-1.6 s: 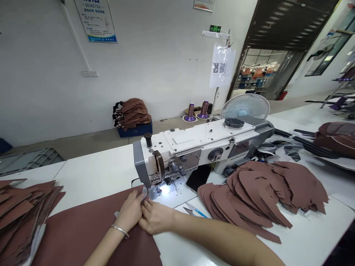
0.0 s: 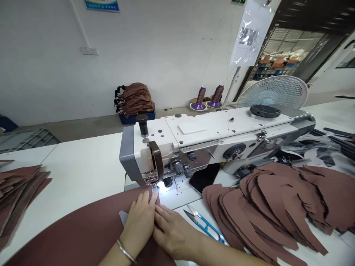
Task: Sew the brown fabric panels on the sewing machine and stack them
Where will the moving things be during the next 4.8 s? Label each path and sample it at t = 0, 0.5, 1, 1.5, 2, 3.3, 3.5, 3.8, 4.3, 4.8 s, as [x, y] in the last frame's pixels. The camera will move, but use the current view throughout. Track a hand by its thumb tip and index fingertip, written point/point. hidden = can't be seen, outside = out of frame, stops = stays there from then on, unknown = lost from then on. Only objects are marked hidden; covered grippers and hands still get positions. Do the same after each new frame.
large brown fabric panel: [94, 235] [94, 236] [95, 237] [99, 229] [102, 227] [101, 214] [100, 212] [100, 209] [101, 206] [98, 203]
small curved brown fabric piece with grey backing: [141, 205] [142, 201] [143, 204] [146, 204] [149, 200] [152, 194] [153, 194] stops
left hand: [150, 207]/[156, 195] [149, 203]/[156, 192] [150, 209]/[156, 200] [151, 205]/[157, 197] [149, 203]/[156, 197] [150, 194]/[153, 195] [152, 196]/[155, 197] [152, 197]/[156, 198] [153, 196]/[156, 196] [149, 192]/[151, 192]
right hand: [155, 234]/[150, 226] [155, 233]/[149, 220] [157, 240]/[153, 228] [157, 235]/[156, 229] [158, 227]/[156, 219] [158, 226]/[153, 215] [158, 223]/[153, 210] [157, 227]/[152, 216] [156, 223]/[152, 211] [156, 237]/[153, 223]

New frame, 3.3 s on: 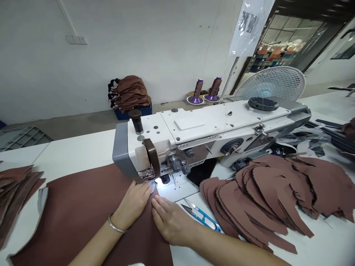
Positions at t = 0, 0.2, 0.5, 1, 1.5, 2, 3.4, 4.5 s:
large brown fabric panel: [97, 214] [95, 212] [95, 209] [97, 206] [93, 203] [90, 199] [96, 179] [100, 183]
small curved brown fabric piece with grey backing: [150, 190] [151, 190] [152, 189] [153, 188] [153, 189] [153, 186] [147, 185] [140, 183]
left hand: [148, 191]/[151, 191] [149, 193]/[153, 192] [149, 193]/[154, 194] [151, 192]/[154, 192] [147, 189]/[149, 188] [145, 189]/[148, 188] [144, 181]/[148, 179] [137, 198]/[143, 188]
right hand: [156, 221]/[152, 210] [156, 218]/[151, 206] [155, 222]/[151, 211] [155, 218]/[150, 207] [155, 232]/[151, 219] [151, 225]/[148, 213] [146, 208]/[142, 198] [146, 210]/[141, 201]

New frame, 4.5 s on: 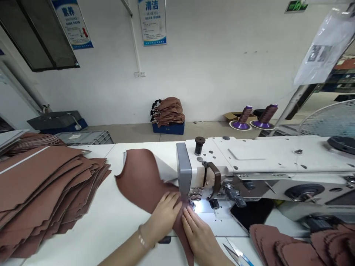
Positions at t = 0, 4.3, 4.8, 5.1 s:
large brown fabric panel: [33, 176] outside [29, 210] [74, 213]
blue thread snips: [240, 255] hidden [244, 265] outside
left hand: [176, 212]/[181, 204] outside/[13, 195] unknown

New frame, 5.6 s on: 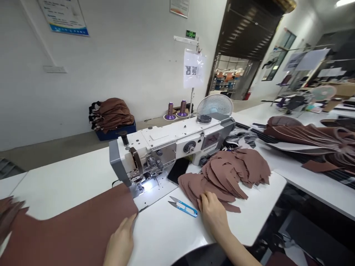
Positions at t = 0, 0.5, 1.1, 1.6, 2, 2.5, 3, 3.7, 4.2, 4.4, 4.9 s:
large brown fabric panel: [72, 236] [70, 255] [78, 243] [91, 238] [94, 235] [95, 237] [95, 240] [97, 227] [96, 221] [95, 220] [93, 217]
small curved brown fabric piece with grey backing: [204, 199] [145, 216] [117, 199] [125, 200] [125, 198] [126, 199] [127, 203] [130, 197] [133, 195] [134, 195] [136, 193]
left hand: [127, 226]/[135, 215] [138, 219]/[149, 209] [125, 199]/[132, 191] [132, 203]/[140, 194] [134, 201]/[141, 192] [135, 201]/[140, 193] [135, 203]/[140, 197] [130, 198]/[138, 192] [132, 195]/[138, 192] [133, 195]/[138, 195] [137, 197]/[141, 198]
right hand: [200, 197]/[201, 199] [159, 224]/[159, 226] [136, 220]/[132, 215] [140, 219]/[136, 215] [141, 216]/[138, 213] [141, 215]/[138, 212] unknown

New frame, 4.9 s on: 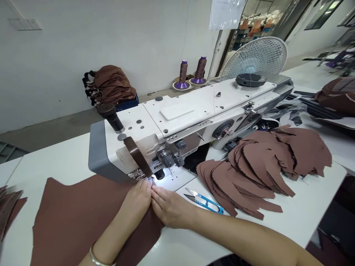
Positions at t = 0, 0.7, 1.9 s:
large brown fabric panel: [93, 220] [90, 210] [85, 202]
right hand: [155, 209]/[150, 199] [153, 213]/[149, 202] [147, 217]/[143, 204]

